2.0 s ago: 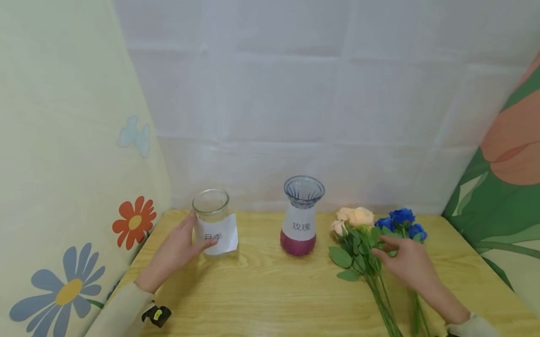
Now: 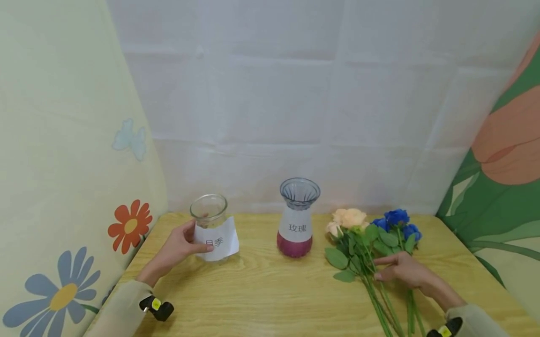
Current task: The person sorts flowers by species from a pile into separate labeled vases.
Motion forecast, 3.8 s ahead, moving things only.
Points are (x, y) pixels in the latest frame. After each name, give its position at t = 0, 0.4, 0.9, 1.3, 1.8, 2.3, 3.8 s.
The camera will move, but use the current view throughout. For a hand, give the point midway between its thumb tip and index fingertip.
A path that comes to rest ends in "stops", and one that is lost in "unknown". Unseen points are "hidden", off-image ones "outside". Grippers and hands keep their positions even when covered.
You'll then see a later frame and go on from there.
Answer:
peach rose with wide open bloom: (368, 247) (370, 244) (376, 228) (370, 213) (340, 202) (301, 191) (242, 122)
right hand: (365, 269) (368, 265) (369, 251) (363, 240) (335, 227) (298, 218) (223, 147)

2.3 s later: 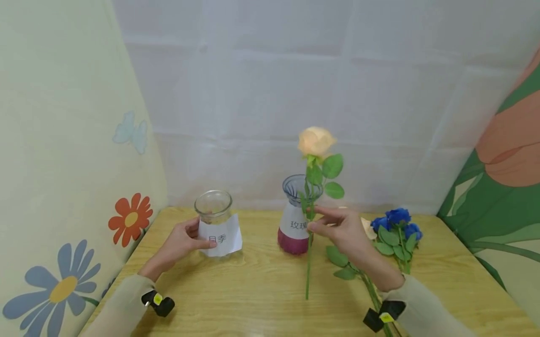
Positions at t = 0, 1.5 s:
peach rose with wide open bloom: (312, 190) (246, 117)
right hand: (301, 216) (226, 142)

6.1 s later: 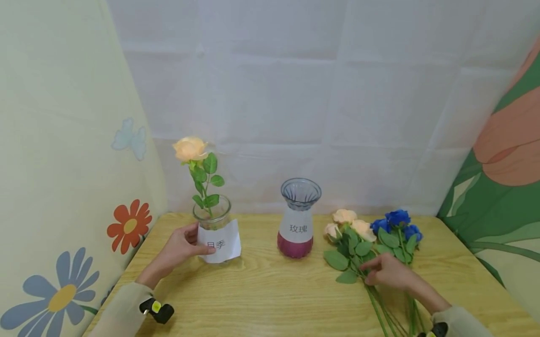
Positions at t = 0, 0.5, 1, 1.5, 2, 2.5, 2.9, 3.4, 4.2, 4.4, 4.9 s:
pale peach rosebud with dark stem: (345, 257) (346, 258) (350, 258) (356, 252) (352, 237) (341, 220) (320, 210) (281, 200) (241, 172) (236, 163) (235, 131)
right hand: (354, 276) (349, 279) (351, 278) (355, 267) (349, 246) (336, 233) (315, 225) (276, 220) (231, 190) (227, 180) (221, 149)

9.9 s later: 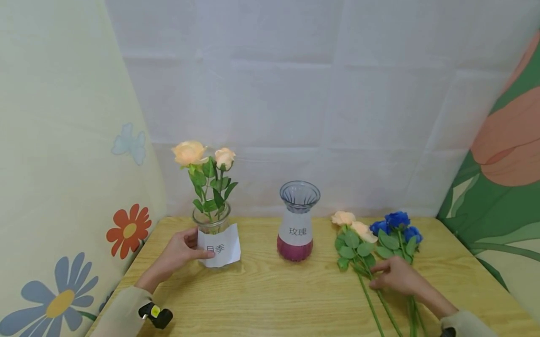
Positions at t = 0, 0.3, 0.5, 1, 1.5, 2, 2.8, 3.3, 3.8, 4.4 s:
peach rose with side bud: (366, 253) (368, 253) (369, 252) (370, 248) (367, 238) (350, 223) (295, 200) (258, 185) (232, 149) (208, 134)
right hand: (360, 278) (362, 276) (366, 273) (367, 265) (363, 256) (344, 241) (289, 226) (251, 210) (221, 176) (197, 161)

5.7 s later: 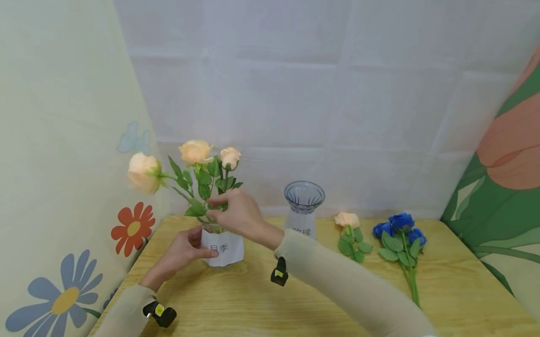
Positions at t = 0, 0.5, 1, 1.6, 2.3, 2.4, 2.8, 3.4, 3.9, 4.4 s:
peach rose with light green stem: (355, 251) (355, 251) (355, 251) (355, 251) (359, 255) (359, 255) (359, 256) (356, 261) (356, 264) (361, 247)
right hand: (197, 208) (252, 241) (319, 260) (354, 275) (349, 277) (348, 277) (353, 277) (352, 279) (353, 282) (356, 271)

